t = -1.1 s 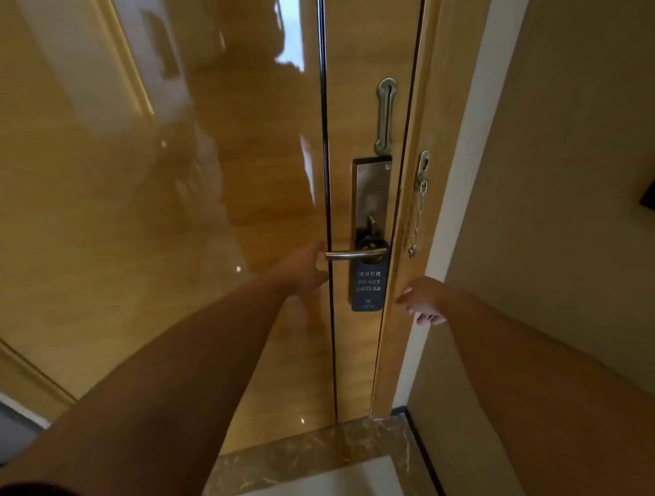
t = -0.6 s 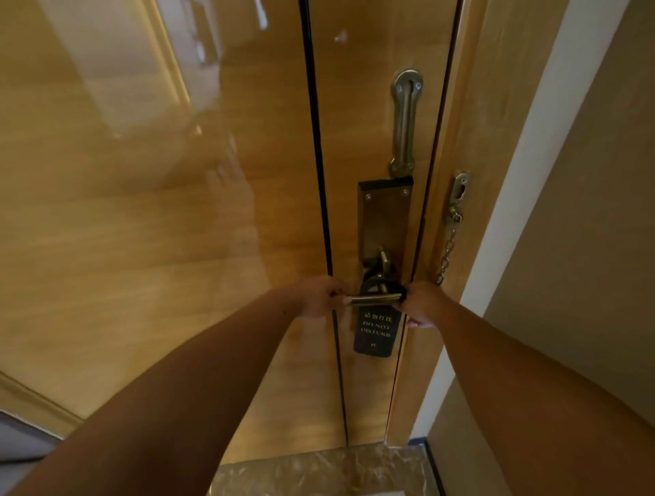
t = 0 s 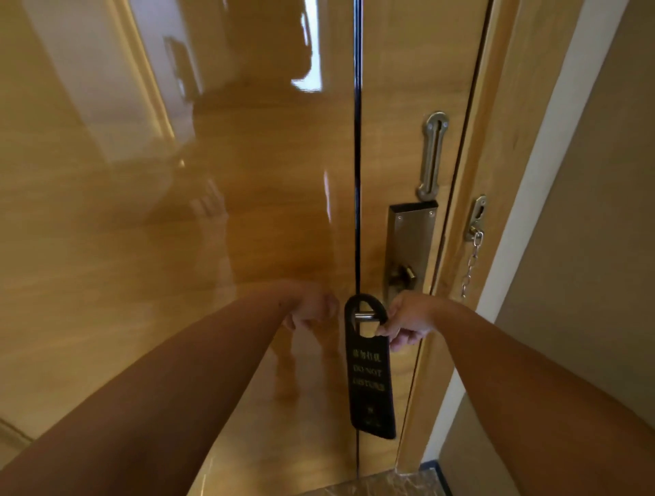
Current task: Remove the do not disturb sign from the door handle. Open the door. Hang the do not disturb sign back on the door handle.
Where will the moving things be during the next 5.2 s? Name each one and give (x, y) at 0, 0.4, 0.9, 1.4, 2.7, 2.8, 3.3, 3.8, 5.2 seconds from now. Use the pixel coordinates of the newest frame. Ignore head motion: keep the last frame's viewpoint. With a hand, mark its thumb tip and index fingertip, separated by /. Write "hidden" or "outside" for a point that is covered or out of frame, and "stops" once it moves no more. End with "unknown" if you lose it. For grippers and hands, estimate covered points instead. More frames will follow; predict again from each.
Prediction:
black do not disturb sign: (369, 370) (384, 381) (479, 383) (436, 377) outside outside hidden hidden hidden
wooden door with metal handle: (246, 261) (246, 261) (246, 261) (269, 279) outside outside outside hidden hidden
left hand: (322, 315)/(333, 316) (372, 294)/(371, 306) (418, 293)/(401, 324) (411, 301)/(415, 323) outside outside unknown
right hand: (379, 335)/(381, 334) (426, 341)/(423, 342) (516, 339)/(519, 344) (454, 324)/(438, 332) outside outside unknown

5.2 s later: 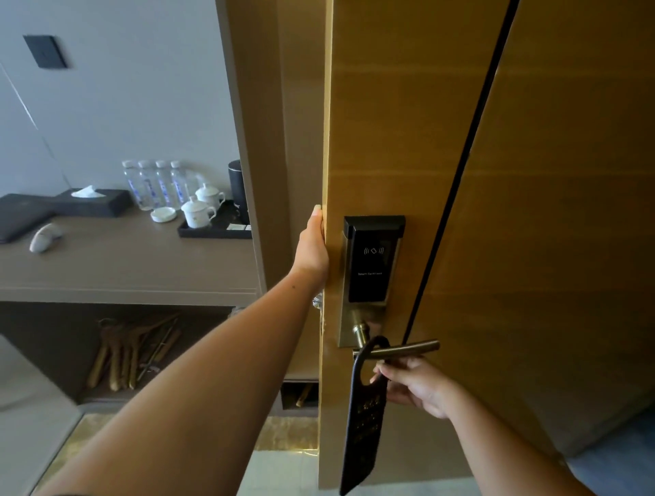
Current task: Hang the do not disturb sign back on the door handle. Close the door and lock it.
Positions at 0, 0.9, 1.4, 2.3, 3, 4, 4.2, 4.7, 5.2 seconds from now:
black do not disturb sign: (365, 417) (356, 403) (386, 471) hidden hidden hidden hidden hidden hidden
wooden door with metal handle: (481, 256) (505, 272) (549, 317) outside hidden hidden hidden hidden hidden
left hand: (324, 207)/(343, 214) (324, 227)/(348, 244) (341, 277)/(375, 285) outside unknown
right hand: (376, 369)/(374, 376) (385, 392)/(388, 388) (517, 424)/(508, 419) unknown

